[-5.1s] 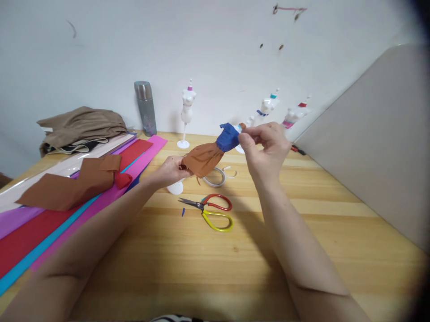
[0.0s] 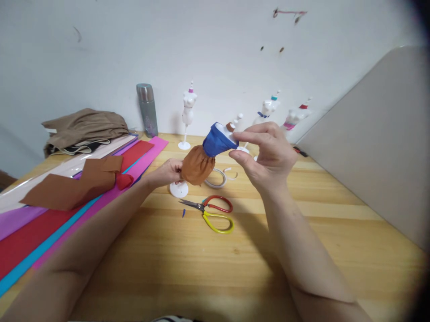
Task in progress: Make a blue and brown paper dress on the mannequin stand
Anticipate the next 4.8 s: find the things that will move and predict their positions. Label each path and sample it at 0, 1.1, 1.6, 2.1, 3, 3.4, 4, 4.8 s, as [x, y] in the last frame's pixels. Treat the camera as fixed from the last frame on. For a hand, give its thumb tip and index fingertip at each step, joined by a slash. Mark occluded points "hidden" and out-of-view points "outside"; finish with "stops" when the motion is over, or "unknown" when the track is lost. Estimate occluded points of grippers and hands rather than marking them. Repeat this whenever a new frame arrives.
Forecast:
mannequin stand with blue and brown paper dress: [207, 153] [207, 152] [207, 153] [207, 153] [202, 152] [206, 146] [221, 157] [222, 155]
left hand: [188, 179]/[183, 181] [186, 175]/[189, 173] [186, 174]/[189, 173] [186, 175]/[187, 174] [184, 175]/[183, 177] [192, 181]/[186, 184] [208, 199]/[199, 198] [202, 197]/[196, 197]
right hand: [228, 152]/[230, 139] [232, 143]/[233, 144] [230, 146]/[232, 149] [224, 153]/[231, 150] [231, 144]/[230, 135] [235, 139]/[241, 139] [251, 134]/[250, 138] [256, 136]/[252, 140]

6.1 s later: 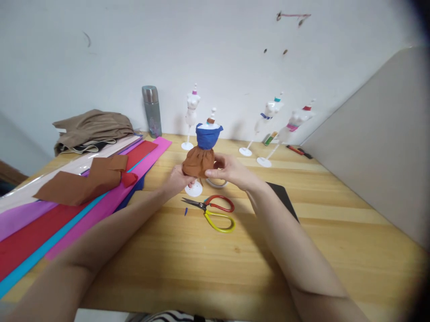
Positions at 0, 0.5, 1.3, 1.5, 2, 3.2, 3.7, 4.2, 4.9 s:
mannequin stand with blue and brown paper dress: [204, 152] [204, 154] [188, 151] [181, 152] [176, 156] [179, 160] [193, 157] [216, 130] [203, 133]
left hand: [197, 178]/[193, 181] [200, 180]/[195, 179] [168, 123]/[174, 120] [161, 119]/[168, 122] [163, 129]/[162, 128] [163, 128]/[159, 132] [174, 142]/[177, 143] unknown
right hand: [203, 173]/[199, 164] [197, 176]/[196, 164] [183, 184]/[189, 187] [178, 188]/[184, 194] [177, 195]/[182, 201] [177, 194]/[186, 197] [183, 179]/[190, 187] [195, 166]/[199, 172] [193, 166]/[197, 178]

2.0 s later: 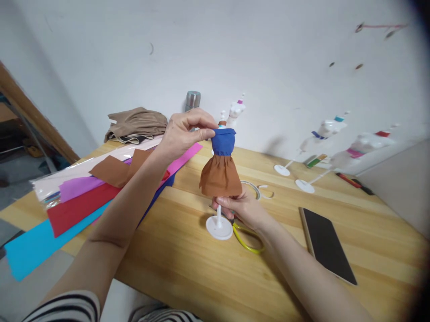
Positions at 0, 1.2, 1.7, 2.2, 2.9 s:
mannequin stand with blue and brown paper dress: [222, 160] [224, 165] [233, 164] [267, 141] [249, 142]
left hand: [216, 132]/[216, 131] [221, 131]/[213, 134] [222, 146]/[223, 147] unknown
right hand: [215, 198]/[215, 206] [213, 197]/[220, 203] [219, 184]/[224, 193] [236, 174]/[237, 181] [233, 173]/[234, 185]

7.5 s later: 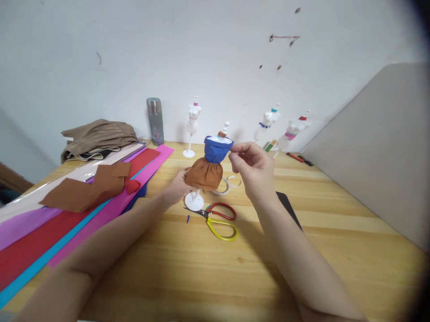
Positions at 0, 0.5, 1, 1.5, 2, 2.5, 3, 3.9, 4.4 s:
mannequin stand with blue and brown paper dress: [211, 164] [193, 155] [179, 138] [186, 152] [187, 152] [188, 151] [201, 157] stops
left hand: [204, 188]/[200, 180] [191, 179]/[185, 181] [181, 163]/[175, 165] [188, 171]/[179, 174] [190, 177]/[183, 178] [188, 181]/[188, 179] [201, 186]/[197, 185] [150, 177]/[145, 171] [135, 190]/[134, 186]
right hand: [230, 153]/[230, 152] [207, 193]/[211, 197] [209, 199]/[211, 202] [208, 200]/[209, 201] [203, 194]/[204, 197] [208, 174]/[211, 187] [214, 176]/[217, 184] [208, 192]/[215, 197] [210, 208]/[224, 209]

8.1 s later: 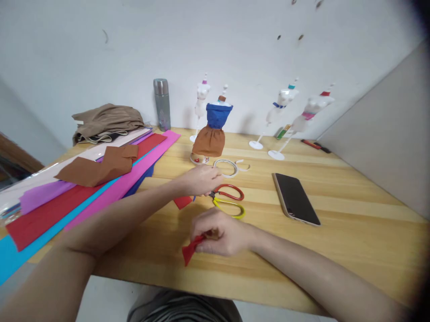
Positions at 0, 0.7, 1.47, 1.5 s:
small red paper piece: [192, 248] [205, 200] [205, 178] [205, 178]
left hand: [222, 181]/[213, 187] [216, 161]/[218, 179] [207, 169]/[205, 179] [206, 168]/[205, 178]
right hand: [192, 251]/[198, 252] [205, 202]/[207, 208] [202, 176]/[205, 186] [201, 175]/[205, 185]

